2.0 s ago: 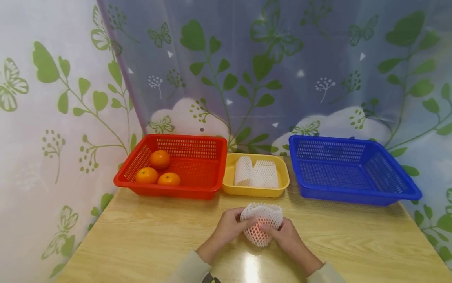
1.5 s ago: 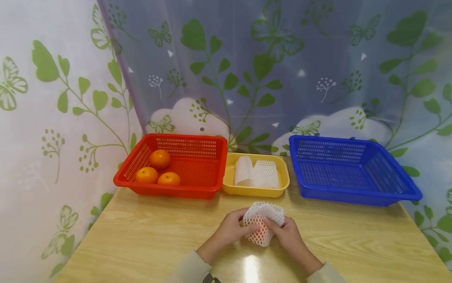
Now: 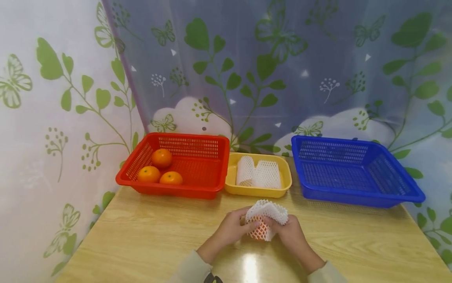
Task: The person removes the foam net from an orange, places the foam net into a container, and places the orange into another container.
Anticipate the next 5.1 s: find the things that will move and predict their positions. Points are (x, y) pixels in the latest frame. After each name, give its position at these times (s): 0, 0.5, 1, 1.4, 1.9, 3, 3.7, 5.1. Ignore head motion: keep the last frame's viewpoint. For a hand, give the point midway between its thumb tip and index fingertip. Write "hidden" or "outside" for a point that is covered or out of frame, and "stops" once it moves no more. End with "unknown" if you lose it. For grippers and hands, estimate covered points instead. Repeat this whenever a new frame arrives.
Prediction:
white foam net: (266, 218) (267, 219) (264, 220) (264, 220) (266, 217) (267, 217) (268, 213) (267, 208)

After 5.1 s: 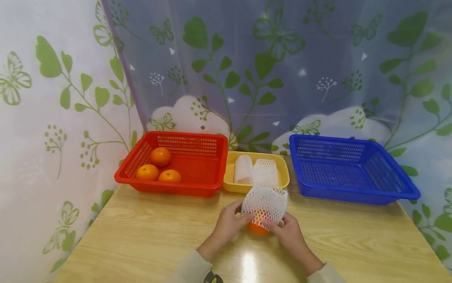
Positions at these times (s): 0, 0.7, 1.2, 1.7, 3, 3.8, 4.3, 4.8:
white foam net: (265, 206) (266, 204) (262, 195) (264, 194) (271, 167) (266, 162) (264, 165) (263, 169)
right hand: (263, 211) (264, 204) (268, 199) (272, 199) (279, 172) (276, 163) (274, 162) (265, 160)

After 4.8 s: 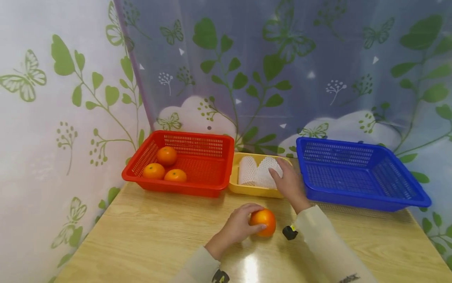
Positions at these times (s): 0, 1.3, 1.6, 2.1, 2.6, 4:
orange: (263, 222) (264, 225) (256, 227) (228, 212) (213, 188) (195, 166)
left hand: (264, 213) (264, 216) (257, 215) (230, 204) (216, 184) (199, 162)
right hand: (272, 162) (259, 172) (255, 172) (233, 173) (222, 182) (220, 181)

